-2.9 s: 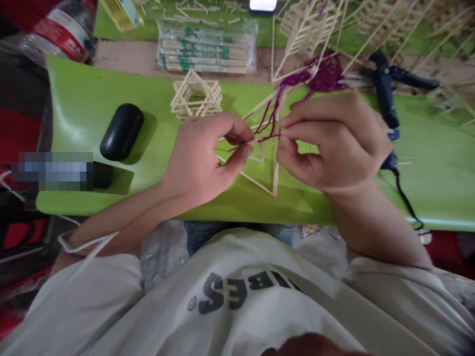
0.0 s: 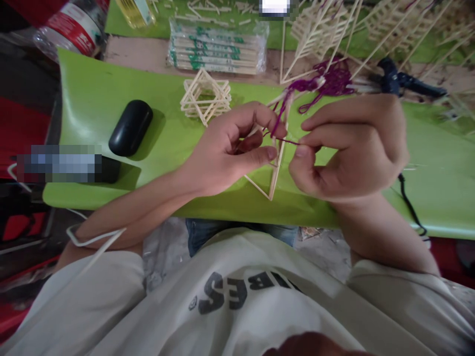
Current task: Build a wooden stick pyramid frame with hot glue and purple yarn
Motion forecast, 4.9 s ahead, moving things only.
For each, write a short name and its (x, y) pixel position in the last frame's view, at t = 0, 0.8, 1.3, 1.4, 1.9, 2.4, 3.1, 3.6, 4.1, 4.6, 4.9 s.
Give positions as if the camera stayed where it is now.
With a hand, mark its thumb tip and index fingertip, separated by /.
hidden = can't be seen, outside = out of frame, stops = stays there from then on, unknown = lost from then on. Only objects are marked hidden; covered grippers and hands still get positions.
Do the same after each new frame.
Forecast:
wooden stick pyramid frame: hidden (268, 161) (270, 160) (270, 160) (271, 160) (275, 163) (273, 167) (271, 169) (271, 166) (276, 158) (277, 166)
small wooden stick triangle: hidden (248, 144) (248, 156) (248, 156) (259, 166) (262, 160) (262, 159) (247, 148) (245, 152) (247, 154) (252, 150)
purple yarn strands tied together: (286, 99) (277, 97) (282, 96) (283, 94) (289, 94) (297, 97) (293, 104) (291, 101) (289, 100) (293, 102) (297, 100)
right hand: (297, 144)/(297, 140) (289, 131)/(275, 117) (277, 108)/(278, 122) (278, 108)/(278, 119) (298, 114)/(279, 122) (273, 127)/(282, 123) (287, 135)/(263, 128) (275, 137)/(274, 121) (268, 124)/(274, 123) stops

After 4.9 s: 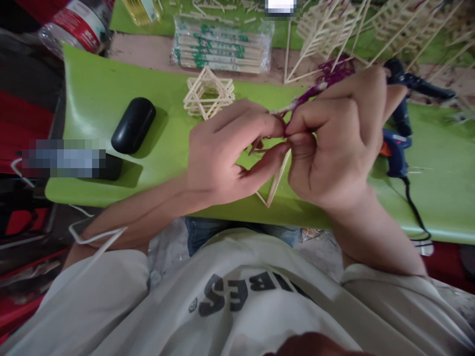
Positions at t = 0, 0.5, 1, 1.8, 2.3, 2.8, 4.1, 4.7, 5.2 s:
wooden stick pyramid frame: (281, 166) (283, 150) (283, 149) (282, 150) (280, 149) (278, 150) (278, 149) (283, 148) (284, 149)
purple yarn strands tied together: (303, 99) (295, 102) (296, 101) (293, 102) (290, 99) (285, 102) (286, 102) (293, 97) (291, 100)
left hand: (285, 143)/(284, 142) (306, 147)/(289, 140) (274, 148)/(273, 154) (272, 149)/(266, 156) (272, 150)/(265, 157) (273, 150)/(266, 157) (280, 150)/(265, 157) (272, 150)/(265, 158) (280, 154)/(269, 161)
right hand: (276, 122)/(281, 122) (312, 130)/(300, 138) (290, 138)/(289, 153) (288, 140)/(278, 138) (282, 130)/(273, 128) (268, 149)/(268, 137) (269, 163)/(270, 163) (270, 148)/(273, 138) (268, 148)/(269, 138)

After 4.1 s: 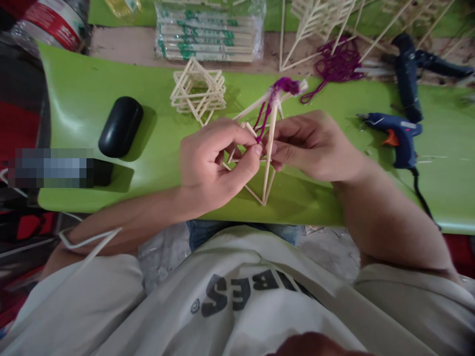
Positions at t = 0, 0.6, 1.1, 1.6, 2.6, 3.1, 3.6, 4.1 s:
wooden stick pyramid frame: (270, 146) (275, 145) (276, 147) (278, 146) stops
purple yarn strands tied together: (276, 92) (283, 85) (281, 90) (286, 88) stops
left hand: (271, 148)/(256, 156) (263, 148)/(257, 157) (273, 152)/(261, 159) (270, 153)/(260, 161) (269, 155)/(245, 160) (267, 157)/(246, 157) (269, 155)/(246, 157) (262, 149)/(247, 155)
right hand: (261, 162)/(263, 161) (260, 146)/(265, 134) (258, 147)/(259, 134) (260, 151)/(262, 144) (263, 155)/(267, 152) (261, 166)/(268, 152) (263, 159)/(269, 147) (258, 157)/(267, 147)

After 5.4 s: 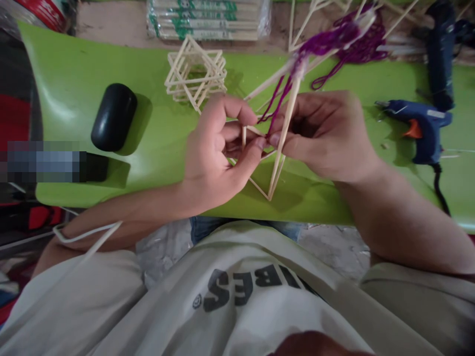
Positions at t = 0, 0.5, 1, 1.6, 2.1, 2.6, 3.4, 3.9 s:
wooden stick pyramid frame: (284, 133) (280, 129) (280, 127) (283, 132) (285, 133) (287, 133) (280, 134) (274, 141)
small wooden stick triangle: (255, 141) (255, 145) (251, 153) (255, 162) (255, 165) (253, 161) (258, 133) (254, 137)
purple yarn strands tied together: (298, 57) (296, 50) (300, 50) (305, 49) (306, 52) (308, 52) (304, 62) (289, 78)
left hand: (269, 145)/(255, 129) (264, 145)/(263, 130) (269, 132)/(273, 133) (265, 130)/(264, 134) (281, 134)/(259, 138) (268, 135)/(260, 138) (259, 144)/(260, 132) (255, 142)/(261, 134)
right hand: (267, 145)/(274, 139) (269, 148)/(268, 144) (272, 142)/(267, 137) (276, 145)/(275, 147) (276, 145)/(278, 151) (275, 150)/(272, 143) (337, 70)/(336, 103) (316, 115)/(321, 125)

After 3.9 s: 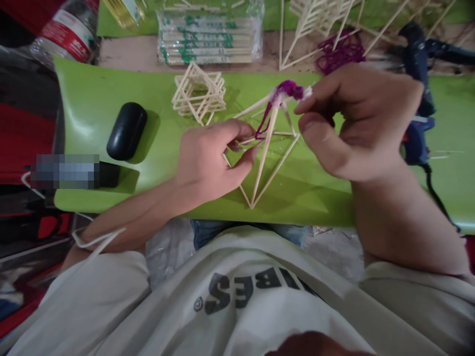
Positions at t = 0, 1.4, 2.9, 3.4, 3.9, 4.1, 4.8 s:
small wooden stick triangle: (250, 144) (255, 151) (258, 150) (259, 154) (258, 150) stops
left hand: (251, 149)/(256, 141) (264, 157)/(251, 158) (258, 151)/(251, 141) (273, 146)/(267, 129) (251, 122)/(241, 132) (249, 122)/(237, 128) (267, 135)/(257, 131)
right hand: (300, 124)/(306, 133) (276, 137)/(271, 141) (272, 146)/(269, 150) (265, 152)/(263, 154) (263, 155)/(267, 157) (265, 154)/(274, 155) (269, 153)/(281, 159)

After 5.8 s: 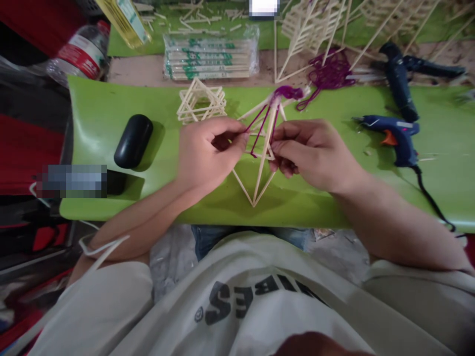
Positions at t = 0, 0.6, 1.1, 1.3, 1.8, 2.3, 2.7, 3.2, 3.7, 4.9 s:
small wooden stick triangle: (257, 149) (257, 149) (257, 149) (257, 149) (257, 149) (257, 149) (257, 149) (257, 149) (257, 149) (263, 128)
purple yarn strands tied together: (275, 99) (273, 100) (269, 99) (269, 99) (269, 95) (266, 95) (266, 95) (266, 96) (270, 92) (269, 93)
blue hot glue gun with orange trigger: (396, 133) (396, 133) (396, 133) (396, 133) (396, 133) (396, 133) (396, 133) (396, 133) (396, 133) (436, 87)
left hand: (253, 134)/(250, 134) (256, 136)/(254, 135) (252, 136)/(254, 130) (252, 137)/(255, 129) (258, 140)/(253, 130) (257, 139)/(247, 150) (252, 138)/(247, 151) (248, 137)/(244, 150) (254, 138)/(248, 152) (250, 142)/(247, 141)
right hand: (264, 148)/(271, 156) (269, 136)/(272, 151) (274, 135)/(278, 154) (273, 135)/(279, 155) (274, 133)/(276, 151) (275, 132)/(283, 155) (276, 131)/(285, 153) unknown

